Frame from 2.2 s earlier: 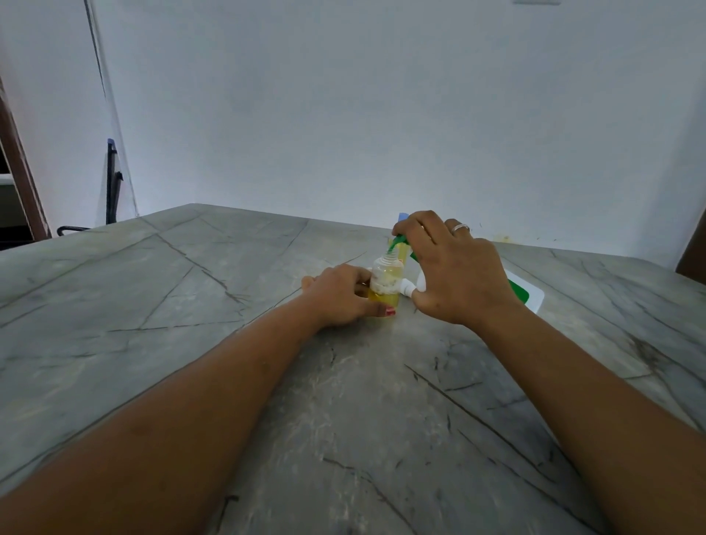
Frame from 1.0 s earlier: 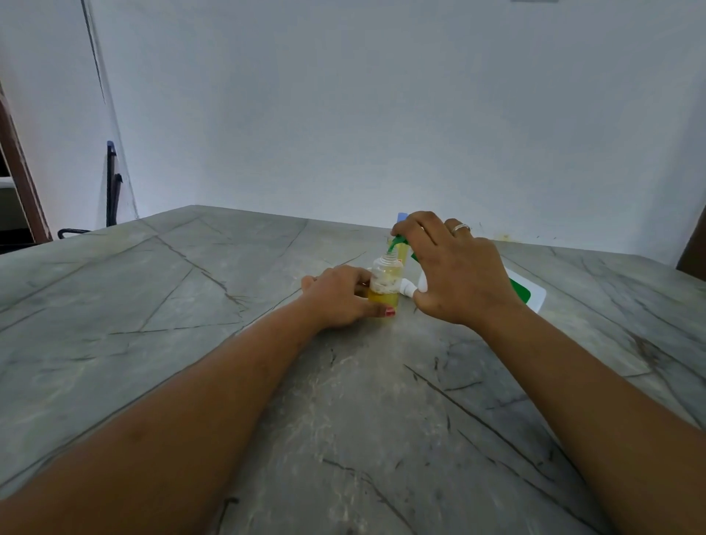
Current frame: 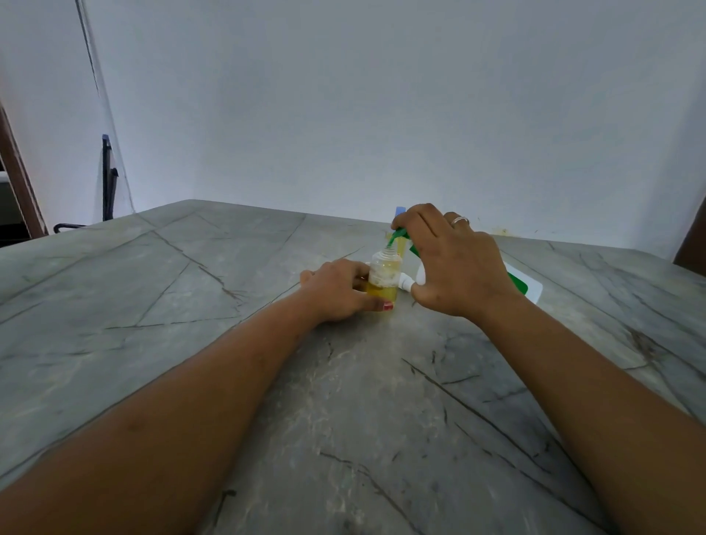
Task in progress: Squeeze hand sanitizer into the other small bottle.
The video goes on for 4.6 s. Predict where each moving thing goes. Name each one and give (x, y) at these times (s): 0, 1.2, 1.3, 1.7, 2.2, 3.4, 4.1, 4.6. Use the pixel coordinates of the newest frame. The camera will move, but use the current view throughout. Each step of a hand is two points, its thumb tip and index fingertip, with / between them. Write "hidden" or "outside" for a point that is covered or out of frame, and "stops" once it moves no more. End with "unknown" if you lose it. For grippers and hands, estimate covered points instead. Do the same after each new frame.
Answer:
right hand: (409, 287)/(401, 229) (408, 286)/(396, 226) (407, 287)/(398, 228) (408, 286)/(395, 220) (409, 285)/(395, 220) (409, 289)/(402, 230) (406, 289)/(388, 216) (419, 290)/(397, 230)

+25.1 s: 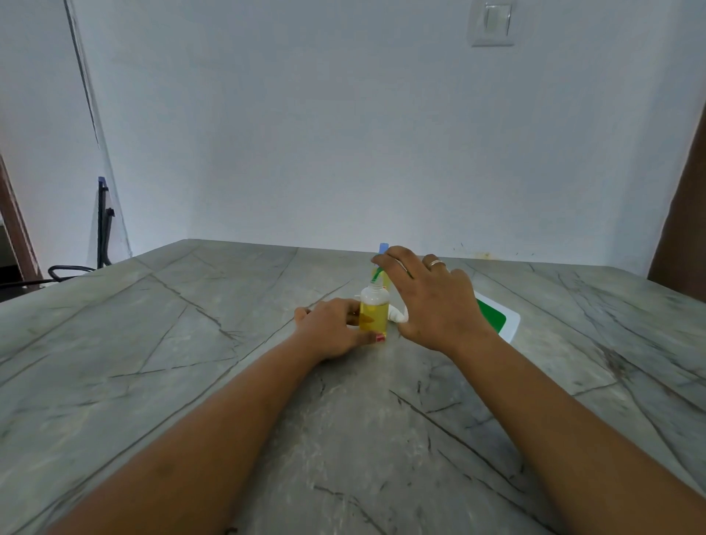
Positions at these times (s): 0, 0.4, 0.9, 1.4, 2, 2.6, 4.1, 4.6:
right hand: (402, 317)/(379, 256) (413, 318)/(382, 251) (411, 320)/(389, 263) (412, 318)/(386, 261) (413, 319)/(391, 257) (411, 318)/(394, 262) (409, 315)/(393, 254) (410, 303)/(402, 235)

